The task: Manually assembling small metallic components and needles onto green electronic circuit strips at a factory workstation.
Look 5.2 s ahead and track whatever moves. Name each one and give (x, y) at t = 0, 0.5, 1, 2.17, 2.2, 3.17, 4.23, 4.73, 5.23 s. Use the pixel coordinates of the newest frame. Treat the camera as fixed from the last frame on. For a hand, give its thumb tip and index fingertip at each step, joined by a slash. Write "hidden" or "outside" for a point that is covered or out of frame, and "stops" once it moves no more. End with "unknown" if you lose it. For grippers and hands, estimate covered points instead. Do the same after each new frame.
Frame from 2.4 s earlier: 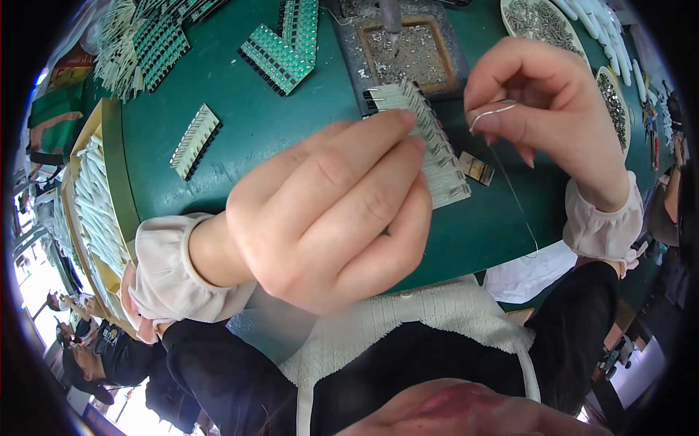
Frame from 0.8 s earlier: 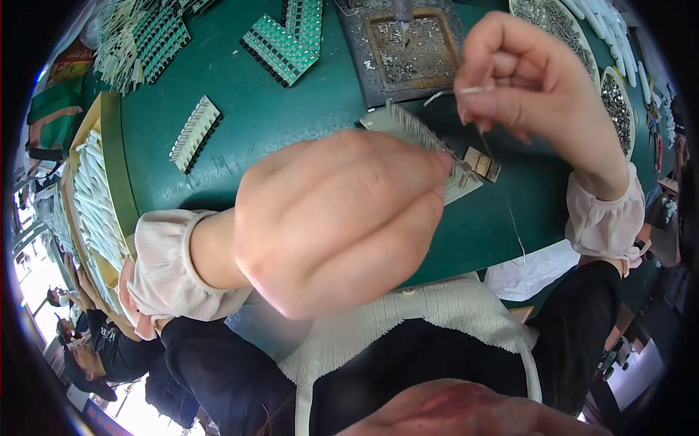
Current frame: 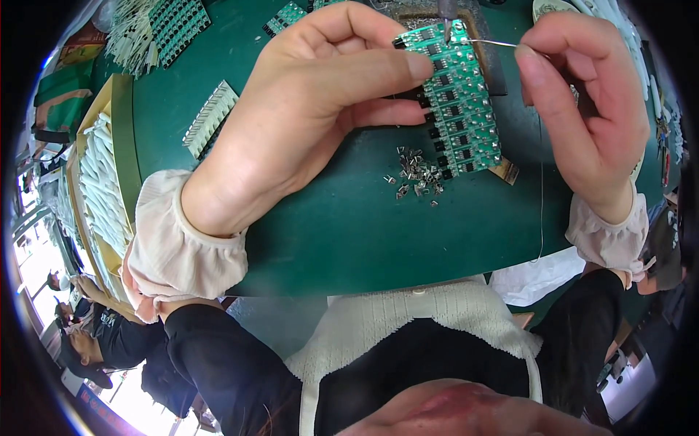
green circuit strip with cream back: hidden hidden (450, 115) (215, 101) stops
thin solder wire: (505, 45) (499, 49) (492, 46) (547, 90) (558, 97) (555, 36) (552, 85) hidden hidden
small tan metal block: (505, 170) (505, 170) (505, 170) (505, 170) (505, 170) (505, 170) (462, 164) (379, 125) (422, 134)
right hand: (520, 65)/(526, 61) (527, 59)/(537, 54) (510, 58)/(520, 50) (553, 112)/(540, 125) (556, 116)/(543, 128) (560, 45)/(561, 40) (513, 19)/(512, 17) outside unknown

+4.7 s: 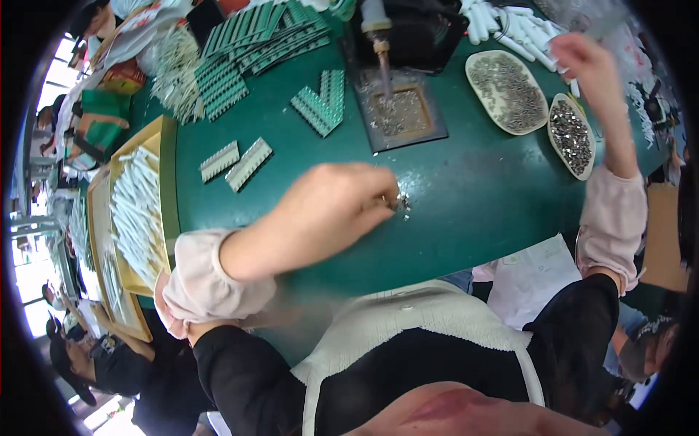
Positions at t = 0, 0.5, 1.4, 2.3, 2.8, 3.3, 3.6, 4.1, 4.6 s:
thin solder wire: hidden hidden (508, 85) (503, 100) (510, 84) (516, 92) (472, 202) (459, 181) (452, 183)
small tan metal block: (388, 202) (420, 211) (401, 188) (433, 202) (439, 192) (440, 208) (436, 190) (426, 174) (425, 177)
left hand: (385, 212)/(389, 197) (415, 217)/(422, 200) (398, 194)/(403, 180) (412, 210)/(422, 199) (403, 207)/(426, 183) (432, 217)/(429, 205) (432, 189)/(423, 202) (209, 27)/(192, 32) (199, 25)/(197, 35)
right hand: (555, 49)/(550, 41) (612, 43)/(601, 25) (503, 94)/(507, 88) (506, 111)/(508, 106) (510, 89)/(505, 81) (507, 104)/(510, 98) (451, 202)/(448, 173) (440, 184)/(435, 161) (436, 185)/(430, 166)

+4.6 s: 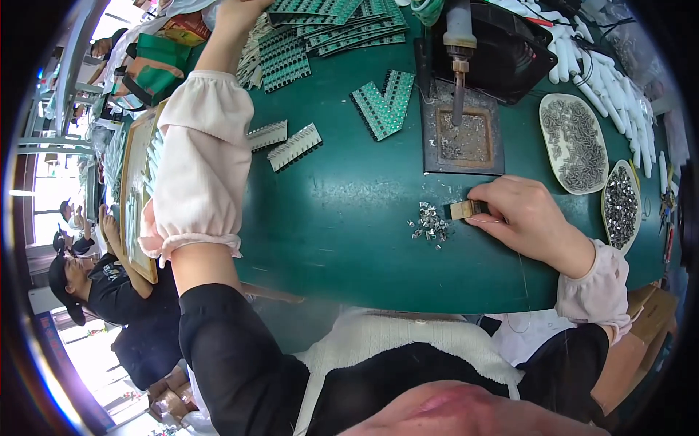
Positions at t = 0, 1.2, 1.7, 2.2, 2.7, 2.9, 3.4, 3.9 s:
thin solder wire: (491, 221) (488, 219) (488, 223) (497, 222) (490, 223) (491, 224) (488, 234) (486, 204)
small tan metal block: (466, 209) (466, 209) (466, 212) (477, 207) (472, 211) (473, 211) (458, 210) (444, 164)
wide cream circuit panel: hidden (330, 85) (345, 87) stops
green circuit strip: hidden hidden (326, 99) (326, 159) (326, 159) (326, 159) (355, 162) (417, 158)
green circuit strip: (375, 111) (375, 111) (375, 111) (381, 113) (399, 111) stops
left hand: outside/(264, 5) (323, 117)/(326, 108) (321, 108)/(318, 91) (348, 111)/(382, 92) (369, 95)/(392, 74) (321, 140)/(324, 117) (357, 168)/(355, 145) (433, 165)/(431, 126)
right hand: (475, 219)/(475, 199) (476, 218)/(475, 197) (478, 222)/(478, 201) (489, 219)/(493, 199) (486, 223)/(487, 202) (487, 222)/(487, 201) (470, 229)/(475, 205) (475, 203)/(473, 186)

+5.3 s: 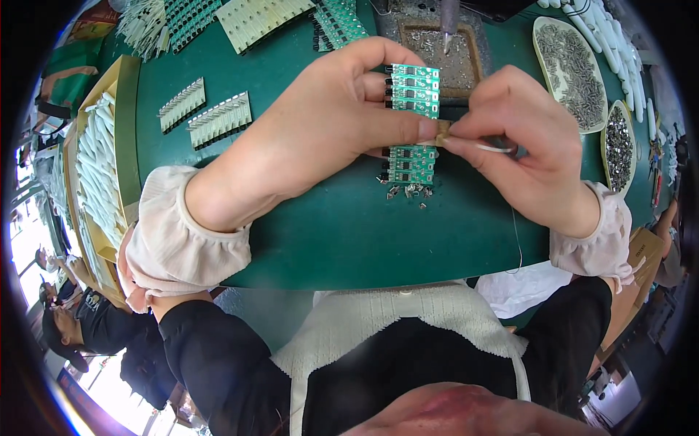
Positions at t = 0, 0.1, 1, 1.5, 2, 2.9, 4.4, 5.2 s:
thin solder wire: (494, 148) (496, 153) (508, 141) (482, 160) (476, 94) (472, 52) (443, 158) (439, 164)
small tan metal block: (440, 133) (443, 131) (445, 104) (447, 112) (419, 78) (450, 45) (442, 87) (440, 88)
green circuit strip: (413, 124) (413, 123) (416, 49) (416, 62) (406, 30) (416, 28) (410, 50) (409, 50)
left hand: (429, 129)/(430, 75) (427, 125)/(426, 73) (398, 81)/(401, 47) (415, 97)/(417, 73) (398, 58)/(391, 36) (409, 33)/(398, 9) (401, 84)/(406, 53) (402, 87)/(405, 59)
right hand: (459, 145)/(461, 128) (461, 145)/(462, 126) (469, 121)/(466, 90) (462, 129)/(462, 95) (497, 110)/(490, 75) (497, 68)/(501, 48) (442, 168)/(448, 151) (454, 176)/(449, 161)

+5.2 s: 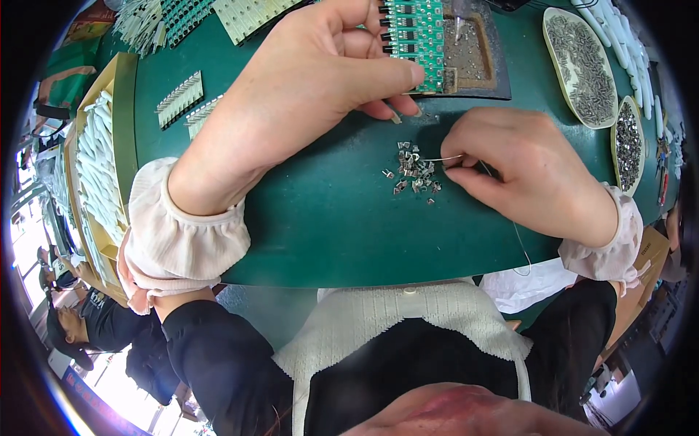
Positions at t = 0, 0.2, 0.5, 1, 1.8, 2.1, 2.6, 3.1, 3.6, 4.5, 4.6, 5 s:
thin solder wire: (448, 158) (443, 155) (455, 136) (453, 145) (489, 121) (482, 131) (490, 95) (497, 94) (485, 92) (477, 80) (468, 79) (479, 43)
small tan metal block: (449, 80) (446, 82) (446, 81) (448, 90) (459, 107) hidden hidden hidden (454, 104) (461, 99) (457, 78) (471, 57)
green circuit strip: (416, 39) (414, 42) (414, 42) (420, 38) (423, 56) (430, 76) (438, 54) (441, 57) (419, 57) (423, 53) (414, 33) (422, 13)
left hand: (410, 78)/(412, 49) (406, 80)/(408, 51) (408, 81)/(409, 50) (426, 85)/(402, 78) (422, 106)/(430, 71) (432, 122)/(435, 93) (438, 101)/(416, 86) (441, 102)/(428, 91) (432, 96)/(430, 69) (431, 95)/(429, 56) (429, 77)/(426, 37) (433, 41)/outside
right hand: (462, 171)/(458, 155) (468, 162)/(456, 148) (480, 143)/(464, 132) (471, 161)/(470, 146) (482, 126)/(480, 113) (473, 144)/(482, 128) (483, 116)/(474, 103) (486, 104)/(481, 88) (471, 109)/(468, 91) (476, 113)/(469, 73) (486, 92)/(484, 60) (505, 57)/(503, 45)

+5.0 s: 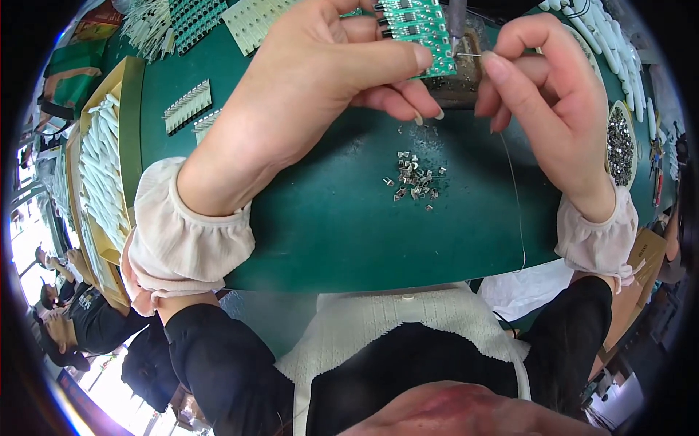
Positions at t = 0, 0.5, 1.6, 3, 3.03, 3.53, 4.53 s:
thin solder wire: (472, 54) (479, 57) (444, 161) (496, 79) (493, 80) (470, 73) (477, 54)
small tan metal block: (464, 68) (463, 52) hidden (470, 102) (467, 103) (462, 84) hidden
green circuit strip: (421, 28) (421, 34) (421, 51) (431, 69) (428, 74) (426, 65) (445, 54)
left hand: (430, 53)/(421, 15) (455, 63)/outside (453, 74)/(471, 12) (432, 85)/(449, 50) (433, 85)/(459, 43) (431, 83)/(453, 26) (456, 55)/(431, 11)
right hand: (495, 66)/(494, 55) (505, 72)/(506, 54) (457, 166)/(453, 152) (480, 118)/(471, 83) (479, 119)/(470, 83) (469, 64)/(486, 52) (488, 68)/(505, 56)

